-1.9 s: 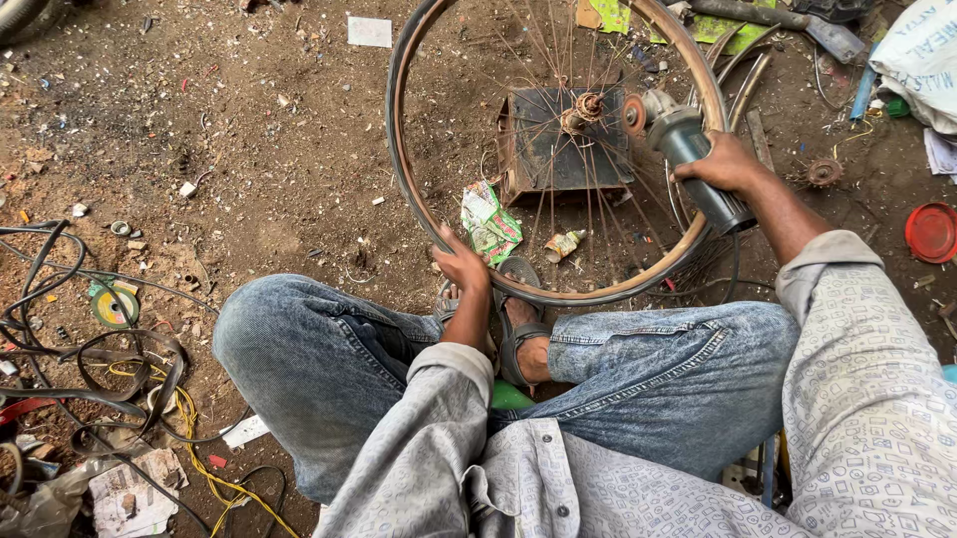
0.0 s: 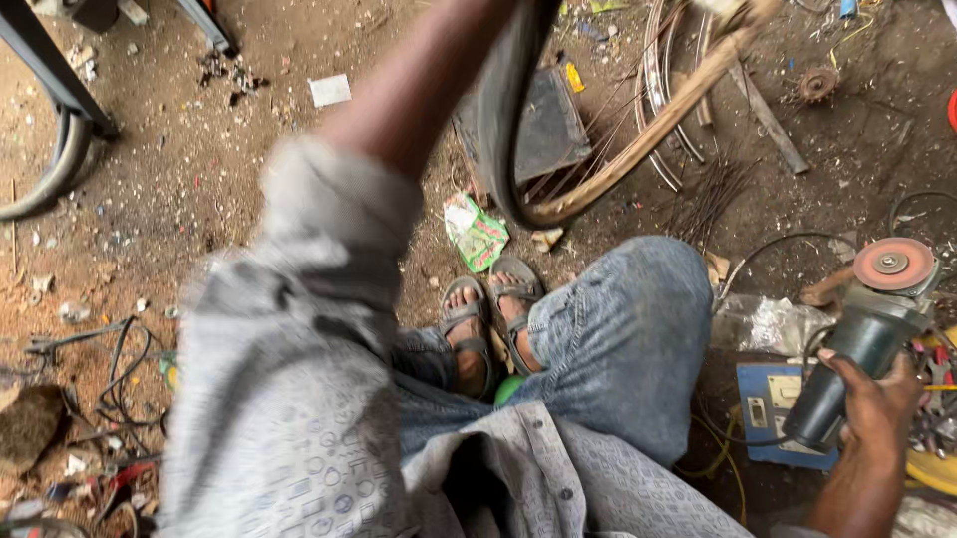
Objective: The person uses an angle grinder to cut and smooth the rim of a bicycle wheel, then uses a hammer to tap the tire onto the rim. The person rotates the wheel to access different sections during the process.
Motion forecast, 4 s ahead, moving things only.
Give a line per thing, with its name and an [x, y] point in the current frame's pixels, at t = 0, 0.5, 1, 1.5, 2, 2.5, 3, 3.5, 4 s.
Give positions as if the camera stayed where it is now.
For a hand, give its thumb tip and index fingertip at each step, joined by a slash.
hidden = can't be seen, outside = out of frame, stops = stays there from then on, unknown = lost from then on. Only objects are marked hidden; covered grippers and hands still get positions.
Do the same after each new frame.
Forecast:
rusty spoked bicycle wheel: hidden hidden [445, 87] [504, 122] [495, 122] [496, 117] [503, 125] stops
dark green angle grinder: [858, 344] [836, 336] [824, 313] [833, 314] [789, 256] [762, 159] [657, 79] [648, 97] [643, 94]
right hand: [823, 354]/[857, 338] [804, 349]/[837, 334] [792, 336]/[820, 317] [802, 326]/[833, 307] [757, 286]/[782, 262] [734, 197]/[761, 167] [649, 115]/[665, 60] [644, 130]/[656, 74] [642, 126]/[654, 75]

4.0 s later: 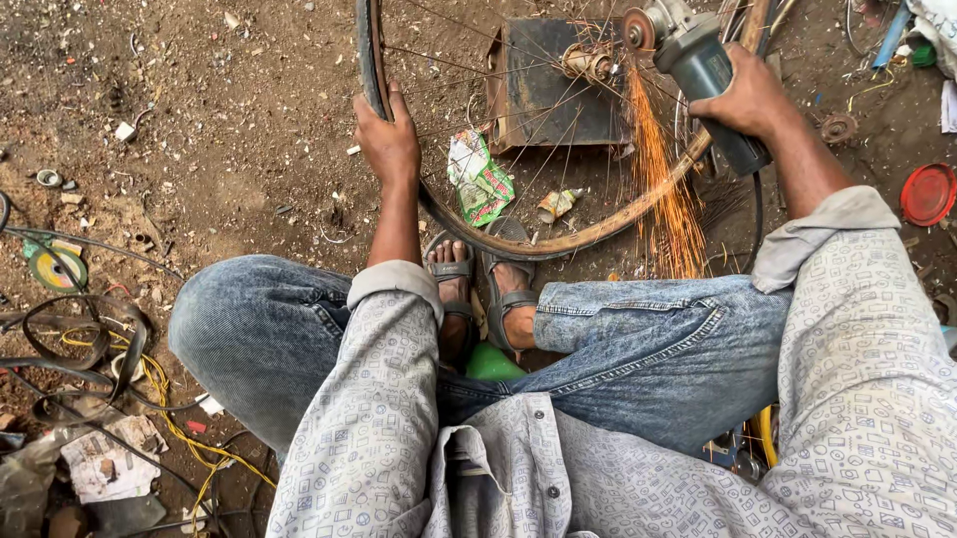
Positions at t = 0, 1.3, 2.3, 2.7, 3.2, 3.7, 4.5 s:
dark green angle grinder: [706, 79] [703, 95] [693, 105] [689, 108] [691, 121] [691, 114] [691, 123]
left hand: [391, 89]/[386, 103] [388, 87]/[380, 100] [391, 99]/[382, 114] [392, 100]/[384, 115] [390, 110]/[375, 122] [420, 174]/[408, 186] [382, 84]/[371, 92]
right hand: [695, 113]/[722, 61] [695, 125]/[720, 81] [677, 133]/[705, 93] [675, 135]/[706, 90] [680, 147]/[699, 108] [680, 139]/[695, 106] [680, 140]/[693, 115]

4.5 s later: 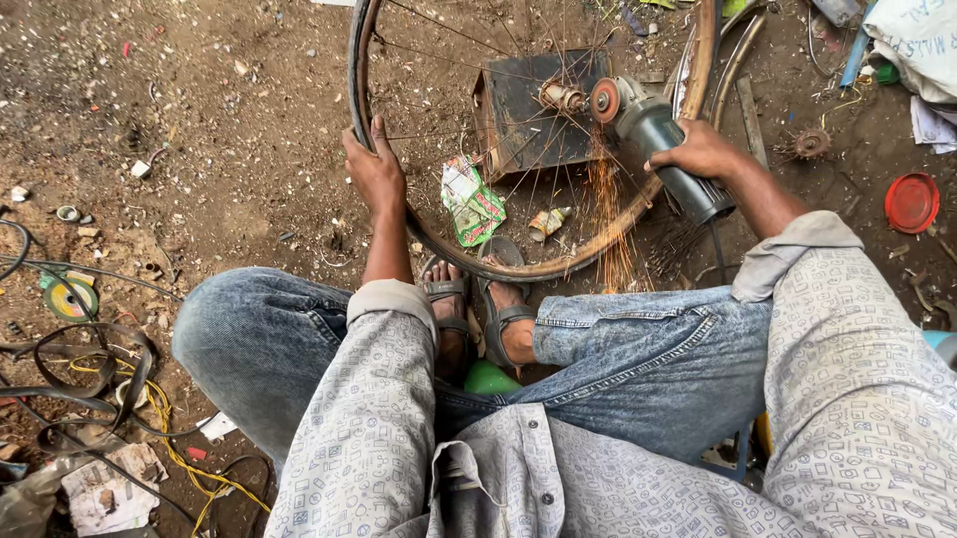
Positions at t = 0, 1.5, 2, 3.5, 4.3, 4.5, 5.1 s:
rusty spoked bicycle wheel: [534, 102] [525, 94] [528, 98] [510, 91] [514, 103] stops
dark green angle grinder: [662, 146] [691, 110] [671, 125] [687, 112] [658, 116] stops
left hand: [373, 122]/[363, 129] [403, 203]/[382, 220] [398, 164]/[374, 175] [389, 179]/[383, 189] stops
right hand: [654, 162]/[664, 139] [681, 137]/[699, 104] [663, 151]/[687, 98] [680, 148]/[701, 89] [684, 161]/[679, 87] [682, 160]/[685, 83] [676, 160]/[682, 92]

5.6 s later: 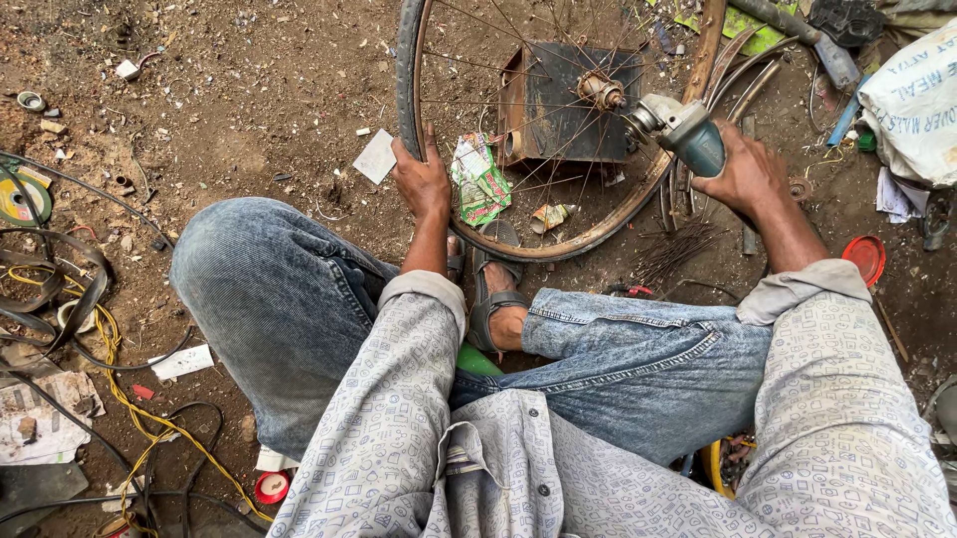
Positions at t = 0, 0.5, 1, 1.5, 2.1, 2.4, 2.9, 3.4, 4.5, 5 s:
dark green angle grinder: [694, 142] [693, 154] [690, 162] [691, 163] [700, 172] [702, 167] [693, 168] [703, 163] [679, 138] [675, 140]
left hand: [427, 131]/[411, 144] [428, 132]/[408, 142] [428, 129]/[413, 143] [428, 129]/[406, 138] [428, 128]/[412, 140] [427, 127]/[408, 140] [430, 130]/[408, 140] [429, 127]/[409, 139] [423, 90]/[411, 97] [424, 90]/[408, 97]
right hand: [697, 186]/[719, 123] [691, 191]/[714, 130] [686, 192]/[707, 149] [686, 189]/[701, 156] [694, 197]/[707, 170] [695, 190]/[706, 159] [690, 190]/[703, 156] [700, 195]/[719, 149] [687, 178]/[710, 123] [686, 183]/[709, 119]

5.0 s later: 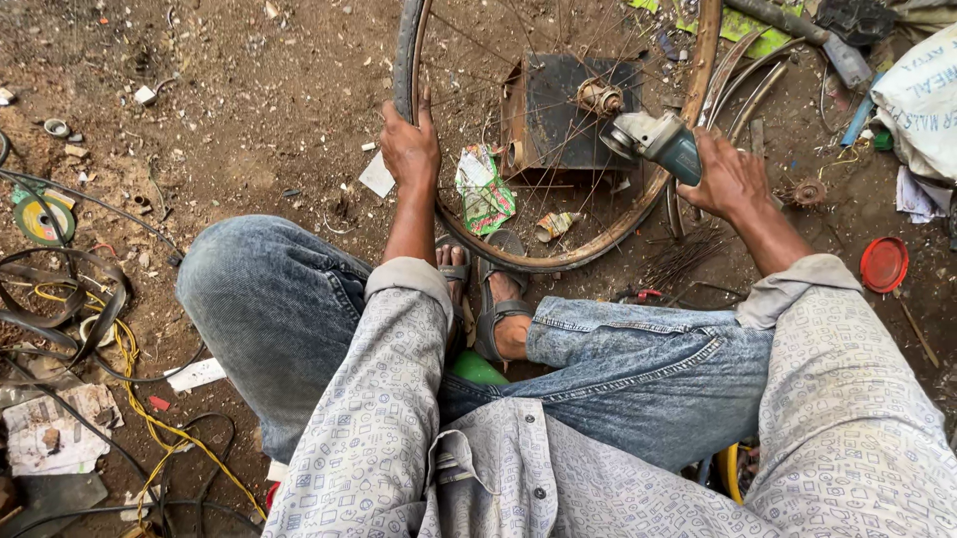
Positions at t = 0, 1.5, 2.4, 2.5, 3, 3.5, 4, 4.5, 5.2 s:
rusty spoked bicycle wheel: [558, 96] [534, 82] [528, 88] [528, 88] [526, 87] [520, 89] [520, 89] [531, 84] [545, 83]
dark green angle grinder: [670, 149] [660, 144] [645, 150] [646, 150] [638, 145] [634, 146] [636, 148] [677, 123] [660, 112]
left hand: [420, 108]/[405, 114] [418, 106]/[400, 120] [419, 104]/[405, 123] [421, 104]/[407, 124] [426, 103]/[412, 125] [426, 106]/[411, 123] [427, 106]/[412, 124] [428, 107]/[413, 124] [451, 135]/[432, 150]
right hand: [682, 192]/[703, 128] [666, 191]/[688, 137] [649, 188]/[675, 144] [648, 188]/[675, 144] [636, 186]/[667, 148] [632, 184]/[662, 150] [633, 186]/[667, 151] [663, 153]/[695, 110] [643, 134]/[684, 83]

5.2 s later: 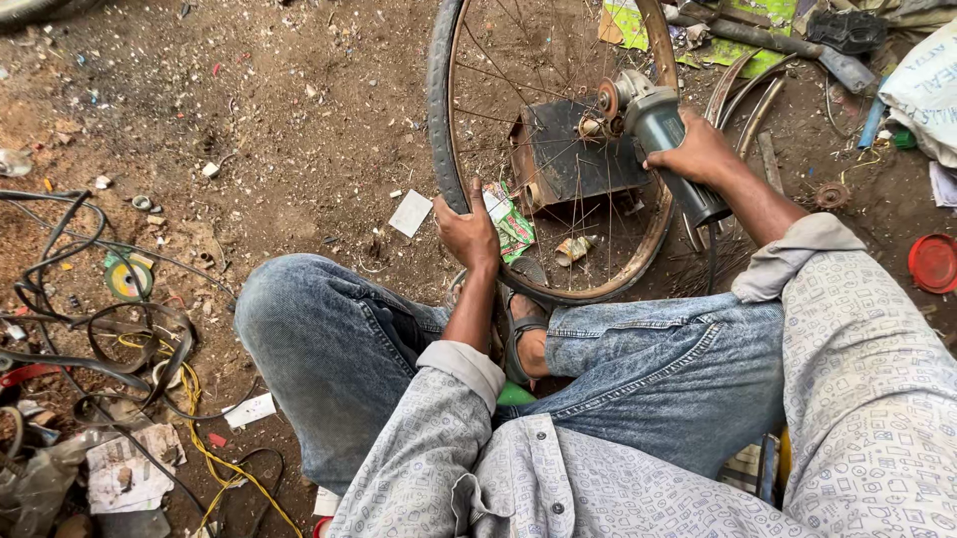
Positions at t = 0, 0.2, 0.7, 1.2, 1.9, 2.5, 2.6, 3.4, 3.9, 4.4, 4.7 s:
dark green angle grinder: [665, 143] [664, 141] [657, 136] [654, 143] [652, 149] [651, 150] [651, 149] [646, 153] [646, 155] [648, 159] [647, 167]
right hand: [652, 165]/[686, 116] [649, 164]/[685, 110] [643, 156]/[675, 110] [640, 164]/[669, 119] [639, 171]/[667, 132] [640, 177]/[670, 138] [639, 177]/[671, 138] [638, 182]/[674, 131] [646, 183]/[676, 119] [647, 189]/[677, 123] [641, 194]/[671, 132]

